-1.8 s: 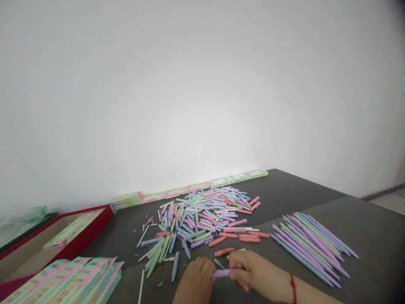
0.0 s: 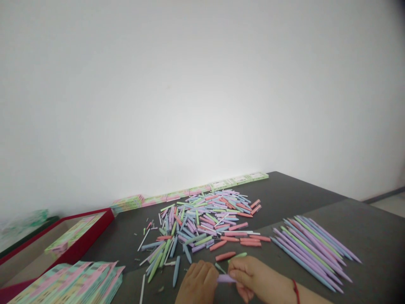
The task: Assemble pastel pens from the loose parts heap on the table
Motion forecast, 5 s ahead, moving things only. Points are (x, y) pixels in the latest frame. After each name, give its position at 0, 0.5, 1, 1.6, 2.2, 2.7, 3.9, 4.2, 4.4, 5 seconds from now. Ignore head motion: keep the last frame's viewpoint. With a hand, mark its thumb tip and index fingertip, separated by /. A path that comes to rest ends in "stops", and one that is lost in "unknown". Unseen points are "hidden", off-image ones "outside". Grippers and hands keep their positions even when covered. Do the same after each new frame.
purple pen barrel: (219, 278) (211, 266) (283, 257) (288, 255) (288, 255) (288, 255) hidden hidden hidden hidden
purple pen end section: (230, 279) (231, 275) (301, 273) (322, 281) (322, 281) (322, 281) hidden hidden hidden hidden
purple pen barrel: hidden hidden outside (203, 283) (213, 282) (215, 286) (198, 280) (203, 287) (205, 265) (203, 270)
left hand: (208, 280)/(216, 283) (204, 271)/(209, 254) outside (208, 267)/(204, 263) unknown
right hand: (228, 278)/(234, 290) (231, 275)/(236, 290) (303, 271)/(304, 278) (257, 284)/(247, 269) (213, 283)/(209, 284) (217, 287)/(213, 288) outside/(204, 289) (210, 302)/(203, 294) (217, 287)/(208, 267) (222, 242)/(217, 243)

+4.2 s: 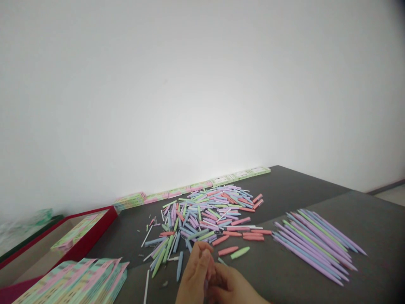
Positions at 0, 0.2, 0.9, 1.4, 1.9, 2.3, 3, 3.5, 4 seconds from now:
purple pen barrel: (206, 282) (207, 260) (206, 265) (192, 252) (199, 255) (201, 256) stops
white pen refill: hidden hidden hidden hidden hidden (216, 226) (215, 231) (211, 254) (211, 254)
left hand: (208, 251)/(212, 261) (214, 258)/(217, 261) (210, 262)/(211, 267) (197, 251)/(200, 253) (201, 254)/(206, 254) (205, 255)/(208, 254) (205, 255)/(210, 256) (203, 258)/(207, 250) (204, 259)/(211, 257)
right hand: (213, 296)/(206, 288) (220, 281)/(210, 262) (225, 237)/(219, 238) (214, 227)/(214, 222) unknown

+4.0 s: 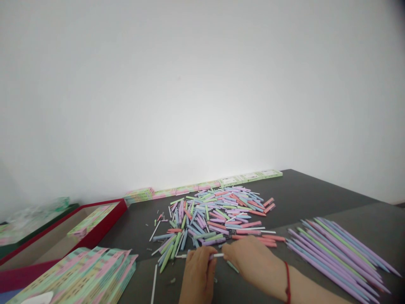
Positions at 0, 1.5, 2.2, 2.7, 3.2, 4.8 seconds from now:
purple pen barrel: (211, 258) (191, 260) (215, 266) (228, 276) (228, 270) hidden
white pen refill: (220, 255) hidden hidden (232, 274) stops
left hand: (213, 259)/(219, 258) (186, 244)/(185, 248) (213, 261)/(211, 258) (223, 280)/(228, 279) (225, 278)/(230, 281) unknown
right hand: (230, 255)/(231, 262) (204, 270)/(204, 262) (236, 278)/(233, 275) (231, 257)/(234, 260) (239, 260)/(234, 267) (218, 231)/(214, 234)

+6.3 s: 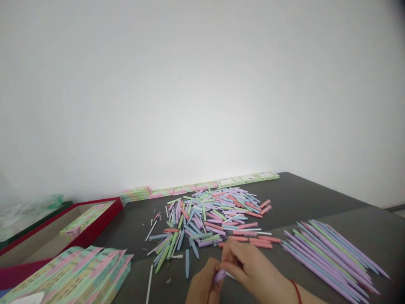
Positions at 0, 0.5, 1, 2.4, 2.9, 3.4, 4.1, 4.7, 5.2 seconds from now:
purple pen barrel: (220, 276) (215, 268) (216, 273) (189, 252) (190, 251) (193, 254) (196, 255) (211, 267) (214, 273)
left hand: (220, 275)/(221, 284) (212, 271)/(217, 276) (218, 273)/(218, 283) (193, 248)/(198, 259) (195, 249)/(199, 261) (198, 252)/(201, 264) (200, 253)/(203, 264) (210, 253)/(220, 265) (214, 261)/(222, 275)
right hand: (223, 264)/(225, 269) (227, 273)/(221, 272) (226, 266)/(224, 274) unknown

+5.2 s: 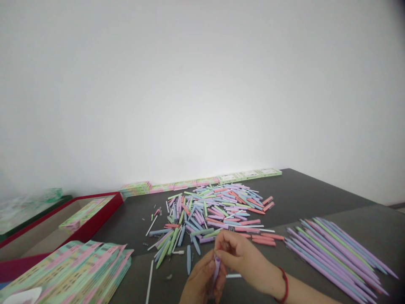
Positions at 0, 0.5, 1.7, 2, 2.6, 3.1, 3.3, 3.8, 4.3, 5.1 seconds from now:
purple pen barrel: (216, 271) (215, 269) (216, 275) (215, 273) (218, 274) (215, 271) (202, 256) (202, 248) (184, 242) (185, 244)
white pen refill: (230, 276) (230, 276) (223, 260) (219, 264) (220, 270) (217, 258) (219, 244) (213, 250) (204, 241) (205, 242)
left hand: (216, 259)/(224, 273) (215, 260)/(221, 269) (205, 281)/(214, 282) (206, 280)/(216, 278) (206, 277)/(214, 277) (204, 279)/(214, 276) (200, 261)/(208, 259) (212, 246)/(210, 252) (195, 237)/(194, 239) (196, 240)/(196, 242)
right hand: (217, 255)/(219, 256) (217, 259)/(218, 259) (235, 272)/(229, 270) (223, 278)/(226, 283) (225, 277)/(217, 279) (224, 275)/(222, 275) (223, 259)/(223, 261) (219, 270)/(216, 272) (231, 246)/(228, 245) (229, 247)/(222, 245)

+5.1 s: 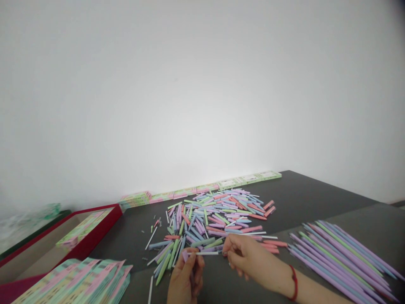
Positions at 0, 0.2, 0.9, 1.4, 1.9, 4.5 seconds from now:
purple pen barrel: (185, 257) (186, 257) (194, 257) (201, 266) (203, 269) hidden
white pen refill: (206, 253) (207, 252) (214, 244) (220, 249) (221, 252) (219, 265)
left hand: (196, 252)/(197, 253) (196, 252)/(197, 254) (200, 252)/(201, 250) (204, 264)/(210, 268) (206, 267)/(211, 273) unknown
right hand: (230, 257)/(223, 255) (226, 257)/(220, 255) (230, 237)/(232, 243) (238, 236)/(240, 243) (238, 240)/(240, 247) (229, 266)/(224, 262)

